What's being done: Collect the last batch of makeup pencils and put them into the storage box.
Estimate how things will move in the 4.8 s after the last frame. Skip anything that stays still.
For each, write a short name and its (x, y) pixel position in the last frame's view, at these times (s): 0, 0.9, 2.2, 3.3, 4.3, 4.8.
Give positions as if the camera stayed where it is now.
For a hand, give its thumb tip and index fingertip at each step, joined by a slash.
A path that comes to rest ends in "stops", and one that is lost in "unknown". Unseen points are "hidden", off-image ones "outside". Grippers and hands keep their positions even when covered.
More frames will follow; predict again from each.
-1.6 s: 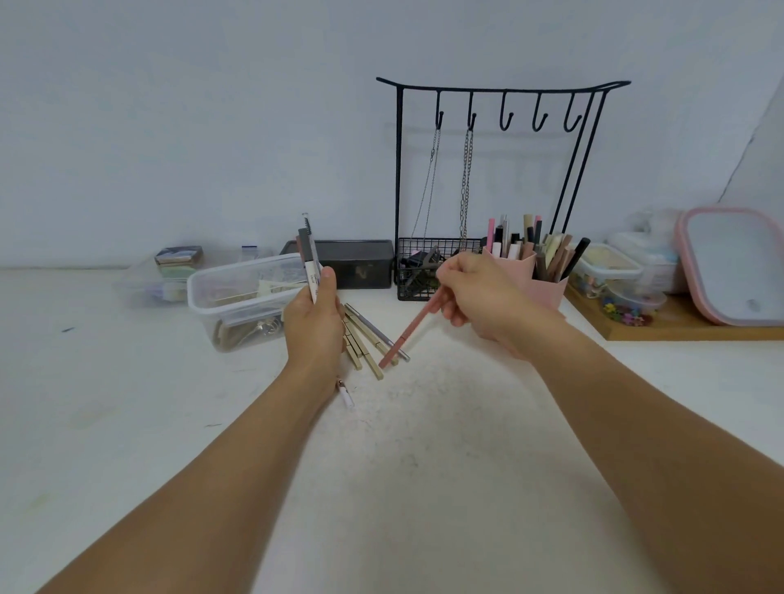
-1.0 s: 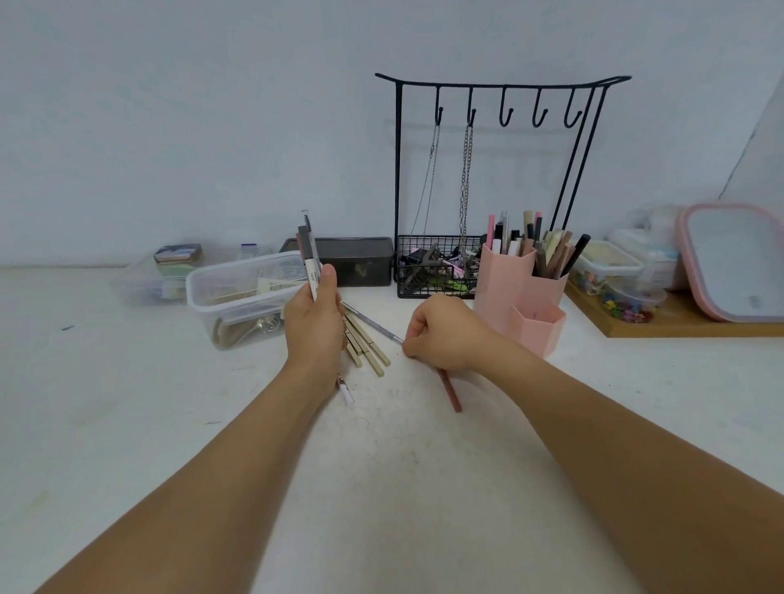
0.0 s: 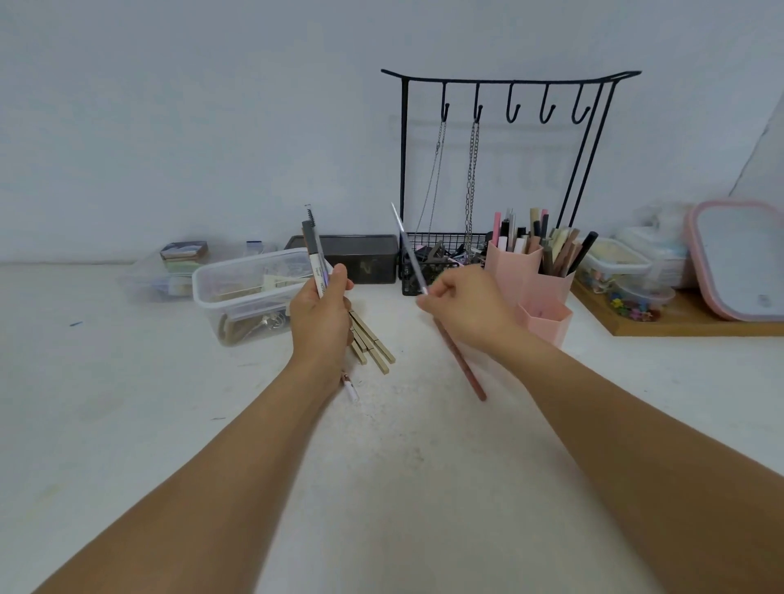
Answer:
bunch of makeup pencils: (317, 265) (277, 250) (320, 260) (363, 277) (299, 264) (344, 273)
rose-pink makeup pencil: (462, 364) (462, 364) (462, 364) (396, 270) (296, 243) (348, 258)
silver makeup pencil: (409, 251) (284, 234) (321, 244) hidden hidden hidden
white patterned makeup pencil: (348, 385) (333, 362) hidden hidden hidden hidden
gold makeup pencil: (372, 336) (372, 336) (372, 336) hidden (371, 315) (422, 328)
gold makeup pencil: (370, 347) (370, 347) (370, 347) hidden (364, 319) (427, 343)
gold makeup pencil: (356, 349) (356, 349) (356, 349) hidden (349, 312) (408, 340)
left hand: (341, 264)/(350, 284) (302, 249)/(303, 279) (348, 259)/(359, 286) (389, 274)/(406, 300) (330, 270)/(328, 289) (377, 282)/(364, 300)
right hand: (418, 297)/(427, 307) (354, 379)/(375, 384) (419, 292)/(434, 307) (395, 287)/(393, 295) (374, 348)/(377, 343) (427, 348)/(451, 339)

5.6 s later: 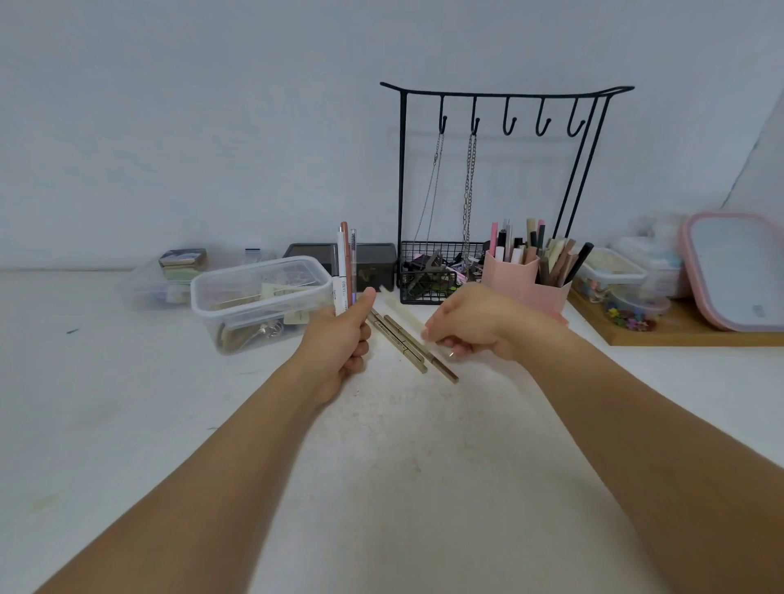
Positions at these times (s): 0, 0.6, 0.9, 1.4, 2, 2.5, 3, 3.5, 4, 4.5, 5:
bunch of makeup pencils: (344, 284) (368, 286) (381, 289) (367, 280) (376, 293) (374, 291) (371, 290) (347, 280) (352, 286) (353, 285) (359, 280)
rose-pink makeup pencil: (348, 272) hidden hidden hidden hidden (381, 279) (378, 281) hidden hidden hidden hidden
gold makeup pencil: (410, 318) (379, 271) (393, 276) (373, 268) hidden hidden hidden hidden hidden hidden hidden
gold makeup pencil: (421, 349) (421, 349) (421, 349) (421, 349) (432, 360) (414, 281) (386, 284) (357, 271) (360, 276) hidden hidden
gold makeup pencil: (398, 336) (398, 336) (398, 336) (398, 336) (398, 336) (398, 336) (398, 336) (398, 336) (399, 327) (402, 256) (380, 273)
left hand: (376, 290)/(358, 313) (423, 328)/(403, 316) (418, 333)/(408, 333) (393, 285)/(389, 319) (409, 310)/(399, 325) (399, 294)/(392, 326) (399, 291)/(408, 322) (381, 281)/(361, 312) (376, 282)/(368, 319) (376, 282)/(376, 317) (375, 272)/(399, 315)
right hand: (429, 340)/(436, 342) (376, 317)/(381, 312) (374, 329)/(393, 322) (414, 361)/(431, 364) (426, 362)/(442, 367) (413, 293)/(417, 304) (392, 300)/(387, 303) (407, 317)/(413, 324) (412, 347)/(431, 348) (395, 285)/(402, 306) (377, 300)/(386, 311)

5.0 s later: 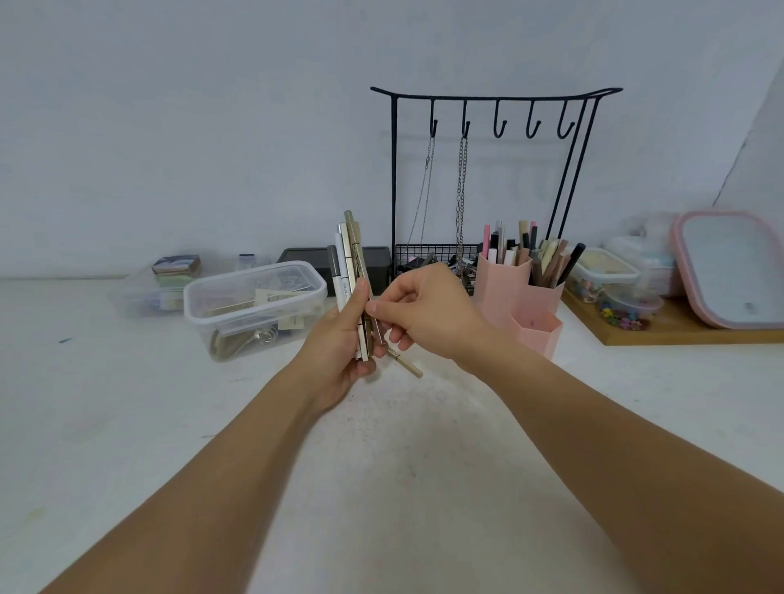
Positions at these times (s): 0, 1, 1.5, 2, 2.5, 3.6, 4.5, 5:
bunch of makeup pencils: (352, 284) (337, 291) (354, 293) (362, 292) (351, 283) (426, 303) (512, 319) (531, 265)
gold makeup pencil: (397, 356) (384, 350) (391, 287) (369, 283) hidden hidden hidden hidden
pink pencil holder: (518, 310) (518, 310) (518, 310) (518, 310) (518, 310) (518, 310) (518, 310) (451, 330)
left hand: (368, 277)/(393, 319) (365, 302)/(357, 312) (362, 274)/(374, 317) (385, 282)/(401, 319) (399, 301)/(382, 319) (422, 356)/(430, 357) (416, 378)/(450, 362) (470, 379)/(431, 281)
right hand: (370, 304)/(379, 315) (392, 357)/(411, 359) (388, 292)/(390, 303) (375, 321)/(378, 326) (386, 301)/(373, 274) (393, 253)/(404, 289) (493, 315)/(503, 335) (489, 220)/(488, 247)

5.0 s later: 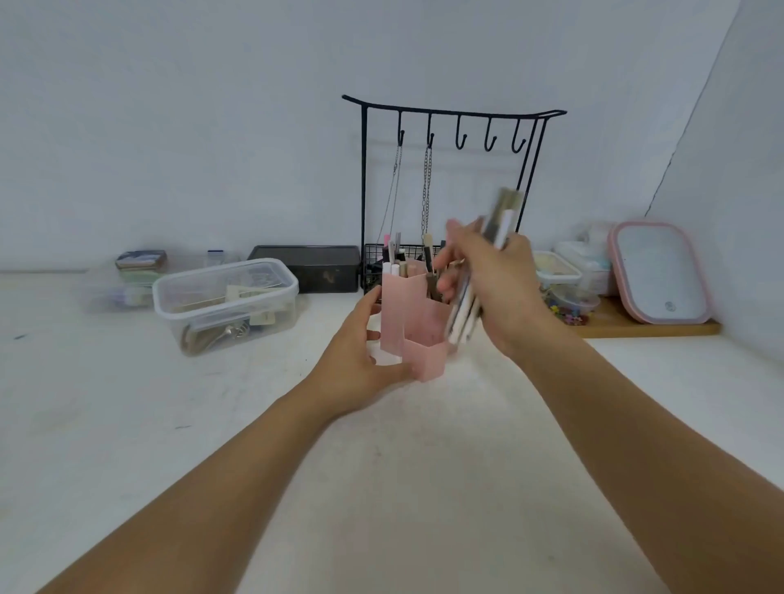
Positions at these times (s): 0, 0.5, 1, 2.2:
bunch of makeup pencils: (484, 267) (447, 304) (450, 307) (478, 290)
pink pencil holder: (414, 325) (415, 326) (418, 327) (441, 303)
left hand: (431, 369)/(397, 280) (418, 365)/(393, 285) (412, 361)/(391, 285) (393, 353)/(392, 301)
right hand: (448, 226)/(447, 251) (418, 271)/(415, 291) (426, 280)/(459, 243) (420, 326)/(472, 274)

